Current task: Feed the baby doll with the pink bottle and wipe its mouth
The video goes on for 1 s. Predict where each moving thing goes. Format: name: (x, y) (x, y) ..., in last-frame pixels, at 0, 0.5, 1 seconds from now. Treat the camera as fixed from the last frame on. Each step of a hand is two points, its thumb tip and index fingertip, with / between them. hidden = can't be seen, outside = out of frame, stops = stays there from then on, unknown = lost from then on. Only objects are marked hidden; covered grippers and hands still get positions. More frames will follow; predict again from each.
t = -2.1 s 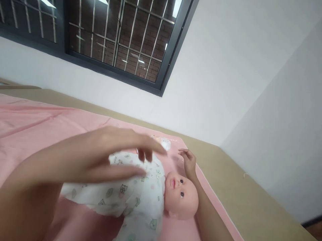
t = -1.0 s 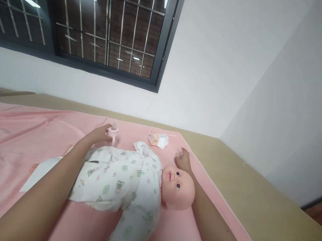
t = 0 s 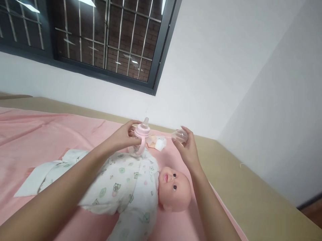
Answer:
pink baby bottle: (140, 137) (155, 148) (154, 148)
clear bottle cap: (181, 136) (179, 136) (168, 141)
left hand: (142, 142)/(142, 125) (152, 159)/(158, 133) (154, 157)/(159, 133)
right hand: (173, 139)/(181, 127) (171, 141)/(179, 127) (156, 151)/(166, 129)

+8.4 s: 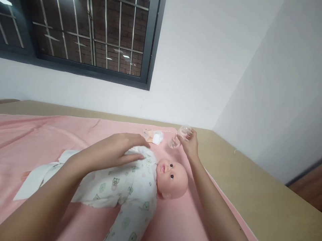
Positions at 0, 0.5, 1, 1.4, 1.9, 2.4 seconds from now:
pink baby bottle: (179, 138) (152, 137) (147, 141) (121, 128) (107, 137) (102, 136)
clear bottle cap: (185, 132) (165, 127) (167, 130) (188, 128) (177, 150) (177, 150)
left hand: (143, 156)/(150, 149) (155, 150)/(154, 121) (147, 149)/(153, 124) (123, 134)/(127, 121) (105, 142)/(106, 135) (101, 141)/(102, 130)
right hand: (178, 135)/(188, 128) (154, 141)/(164, 125) (156, 139)/(164, 125) (181, 129)/(190, 124) (174, 152)/(180, 146) (172, 151)/(181, 144)

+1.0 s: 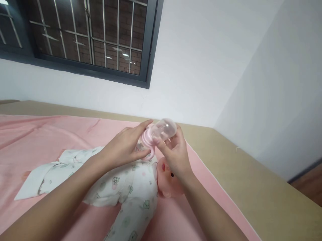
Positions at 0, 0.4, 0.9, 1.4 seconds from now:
pink baby bottle: (147, 139) (121, 127) (107, 136) (102, 135)
clear bottle cap: (167, 128) (189, 126) (178, 148) (178, 148)
left hand: (147, 147)/(153, 123) (122, 133)/(126, 120) (105, 141)/(106, 134) (101, 140)/(102, 129)
right hand: (156, 137)/(164, 123) (182, 127)/(191, 122) (175, 151)/(180, 144) (173, 149)/(182, 142)

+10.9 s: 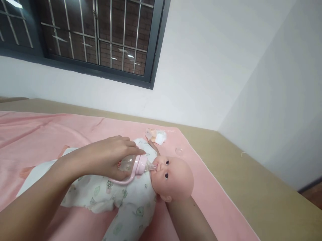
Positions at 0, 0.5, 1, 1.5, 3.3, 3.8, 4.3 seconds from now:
pink baby bottle: (135, 165) (135, 165) (121, 135) (112, 134) stops
baby doll in white pajamas: hidden (116, 185) (115, 179) (116, 178) (121, 181) stops
left hand: (123, 169)/(144, 158) (123, 169)/(144, 157) (122, 144)/(130, 127) (116, 138)/(115, 129) (177, 158)/(173, 167) (180, 160)/(174, 167) (183, 165)/(176, 169)

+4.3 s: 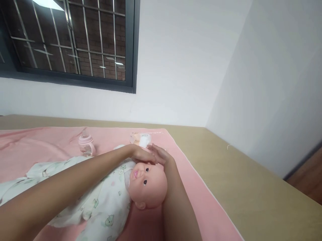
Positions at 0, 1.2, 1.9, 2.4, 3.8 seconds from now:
white wipe: (145, 140) (143, 139) (126, 146) (127, 178) (131, 174)
left hand: (159, 166)/(154, 170) (134, 143)/(138, 136) (128, 137)/(128, 137) (131, 172)/(131, 172) (129, 169)/(134, 172)
right hand: (151, 144)/(148, 146) (153, 141)/(143, 142) (153, 141)/(145, 142) (148, 144)/(142, 144) (146, 145)/(141, 144)

